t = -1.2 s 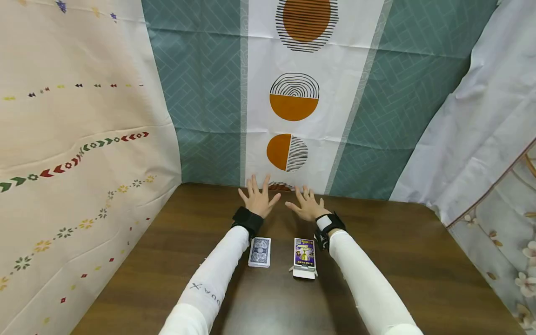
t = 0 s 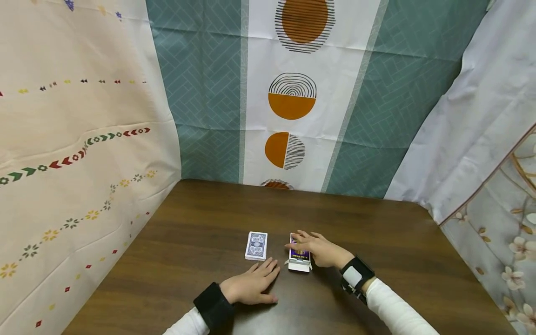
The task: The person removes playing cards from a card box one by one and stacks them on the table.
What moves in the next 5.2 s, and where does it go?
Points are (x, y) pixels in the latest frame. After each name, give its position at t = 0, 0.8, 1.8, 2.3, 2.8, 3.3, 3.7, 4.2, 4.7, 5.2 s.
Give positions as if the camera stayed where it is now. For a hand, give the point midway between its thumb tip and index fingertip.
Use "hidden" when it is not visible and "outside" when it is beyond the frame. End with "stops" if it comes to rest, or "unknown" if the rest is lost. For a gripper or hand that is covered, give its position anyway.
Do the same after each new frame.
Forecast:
purple card box: (299, 255) (300, 253) (296, 242) (295, 232) (297, 232) (299, 232) (301, 232) (301, 230) (300, 231) (296, 234)
blue-backed playing card: hidden hidden hidden hidden (280, 230) (276, 227) (264, 221) (248, 240) (251, 241) (255, 243)
left hand: (278, 285) (275, 285) (280, 242) (279, 235) (277, 233) (267, 229) (251, 220) (246, 228) (248, 230) (250, 232)
right hand: (298, 250) (297, 255) (292, 246) (290, 234) (292, 235) (293, 236) (296, 235) (296, 233) (295, 233) (290, 237)

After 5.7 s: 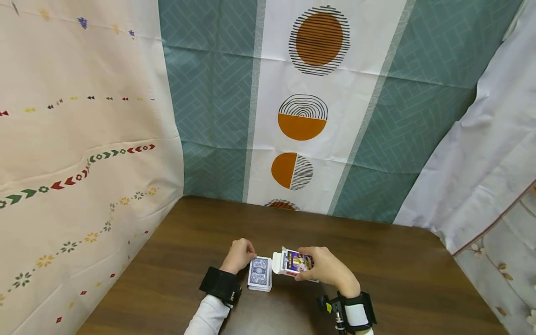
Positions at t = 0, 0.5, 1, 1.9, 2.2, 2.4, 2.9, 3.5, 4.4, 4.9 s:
blue-backed playing card: hidden hidden hidden hidden (286, 260) (287, 261) (282, 260) (257, 253) (257, 270) (260, 273)
left hand: (253, 257) (278, 259) (283, 270) (283, 269) (282, 265) (285, 266) (270, 263) (246, 247) (252, 254) (252, 258)

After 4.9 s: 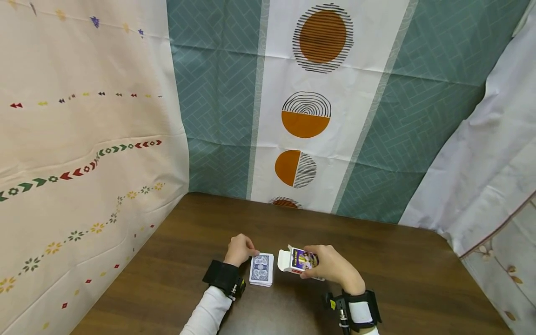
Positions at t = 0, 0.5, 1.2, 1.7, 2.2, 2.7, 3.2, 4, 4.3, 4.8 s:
blue-backed playing card: hidden hidden hidden hidden hidden (291, 256) (292, 254) (268, 250) (258, 250) (260, 265)
left hand: (253, 253) (253, 250) (289, 262) (287, 265) (285, 264) (287, 266) (286, 263) (250, 244) (243, 241) (252, 251)

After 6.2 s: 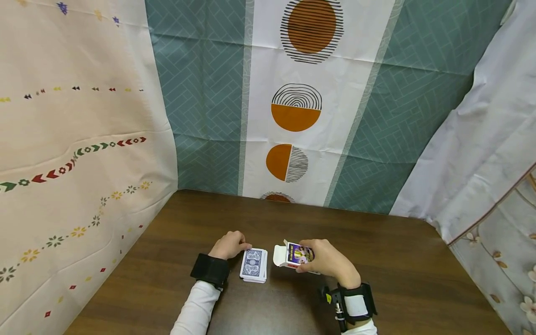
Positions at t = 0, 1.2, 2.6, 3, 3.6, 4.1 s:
left hand: (244, 250) (279, 254) (280, 257) (279, 255) stops

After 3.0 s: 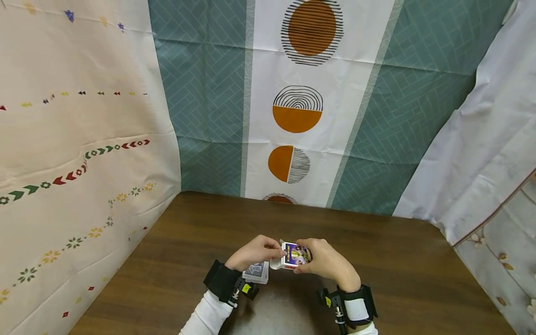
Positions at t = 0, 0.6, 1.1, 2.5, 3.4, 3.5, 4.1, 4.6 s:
blue-backed playing card: hidden (282, 252) (282, 251) (273, 239) (248, 243) (248, 243) (249, 256) (253, 260)
left hand: (281, 256) (278, 255) (278, 254) (256, 239) (240, 235) (240, 235) (243, 243) (248, 245)

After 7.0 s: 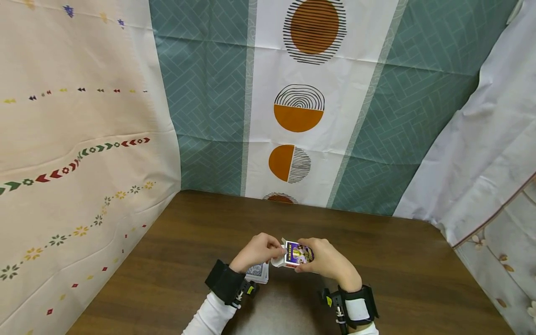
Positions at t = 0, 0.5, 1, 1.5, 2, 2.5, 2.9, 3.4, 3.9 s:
blue-backed playing card: hidden hidden hidden (284, 251) (285, 251) (283, 249) (278, 243) (271, 240) (254, 248)
left hand: (281, 253) (282, 257) (283, 257) (280, 255) (283, 258) (277, 256) (264, 249) (254, 240) (246, 237)

